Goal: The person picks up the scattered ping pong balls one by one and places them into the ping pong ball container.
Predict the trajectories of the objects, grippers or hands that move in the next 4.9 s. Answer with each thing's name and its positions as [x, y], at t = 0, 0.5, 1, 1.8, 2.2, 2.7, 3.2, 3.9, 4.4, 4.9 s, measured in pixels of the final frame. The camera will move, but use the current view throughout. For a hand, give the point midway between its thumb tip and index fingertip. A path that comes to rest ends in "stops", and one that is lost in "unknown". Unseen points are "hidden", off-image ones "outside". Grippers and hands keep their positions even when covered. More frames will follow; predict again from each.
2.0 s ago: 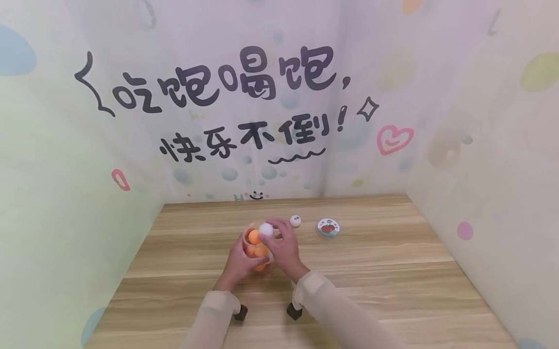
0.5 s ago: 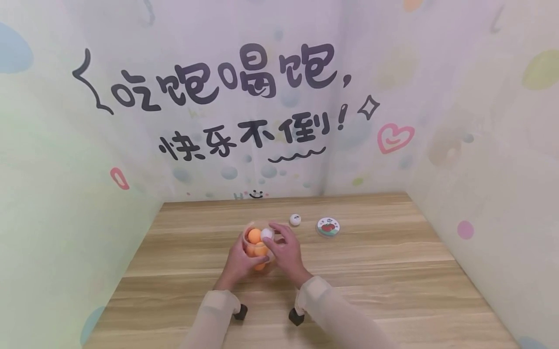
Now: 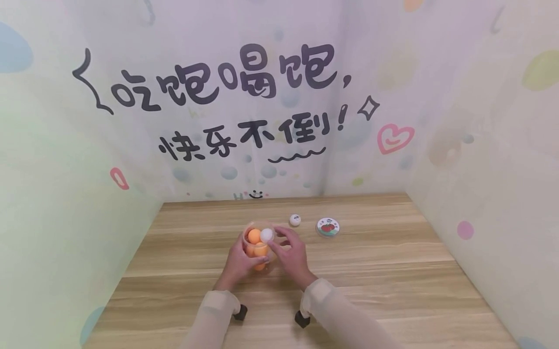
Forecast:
right hand: [270, 234] [275, 235] [279, 232] [287, 230] [288, 231] [289, 228] [289, 226] [289, 225] [287, 224] [284, 227]

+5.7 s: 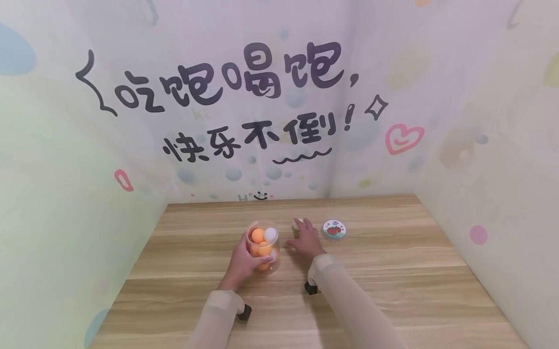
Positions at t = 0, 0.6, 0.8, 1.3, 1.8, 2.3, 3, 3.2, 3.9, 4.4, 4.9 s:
white ping pong ball with dark logo: [298, 225] [297, 228] [296, 230] [297, 229] [296, 231] [297, 235] [296, 240] [296, 239] [290, 237] [287, 236] [285, 236]
right hand: [290, 230] [290, 232] [290, 233] [292, 231] [291, 233] [292, 236] [291, 239] [289, 238] [283, 234] [280, 233] [278, 231]

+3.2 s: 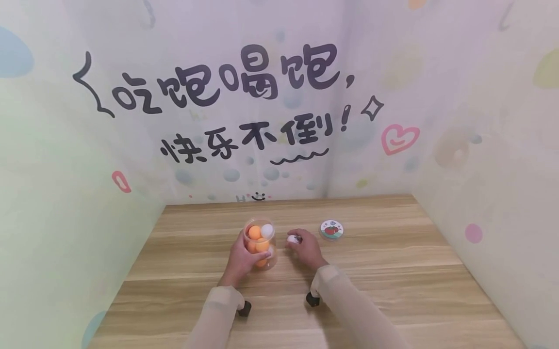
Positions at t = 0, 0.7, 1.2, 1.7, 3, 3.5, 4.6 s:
white ping pong ball with dark logo: [293, 239] [287, 237] [285, 236] [282, 236] [276, 229] [268, 228] [262, 231]
right hand: [286, 238] [280, 234] [278, 233] [276, 231] [269, 225] [262, 224] [258, 228]

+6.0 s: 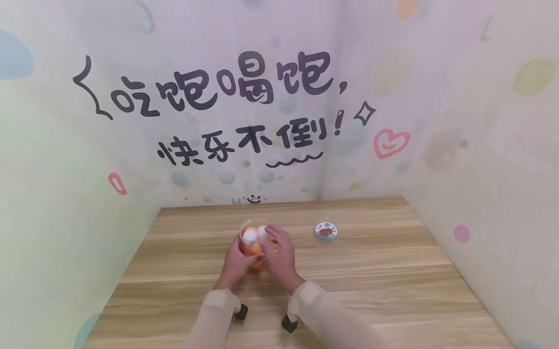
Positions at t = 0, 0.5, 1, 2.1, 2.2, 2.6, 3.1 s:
clear plastic ping pong ball container: [254, 245] [254, 242] [255, 239] [254, 234] [254, 234] [254, 232] [253, 228]
plain white ping pong ball: [262, 232] [262, 228] [262, 226] [260, 220] [260, 220] [259, 218] [257, 214]
white ping pong ball with dark logo: [250, 236] [250, 232] [249, 230] [250, 226] [250, 226] [249, 223] [249, 220]
right hand: [261, 234] [269, 237] [275, 241] [277, 257] [277, 257] [278, 258] [280, 263]

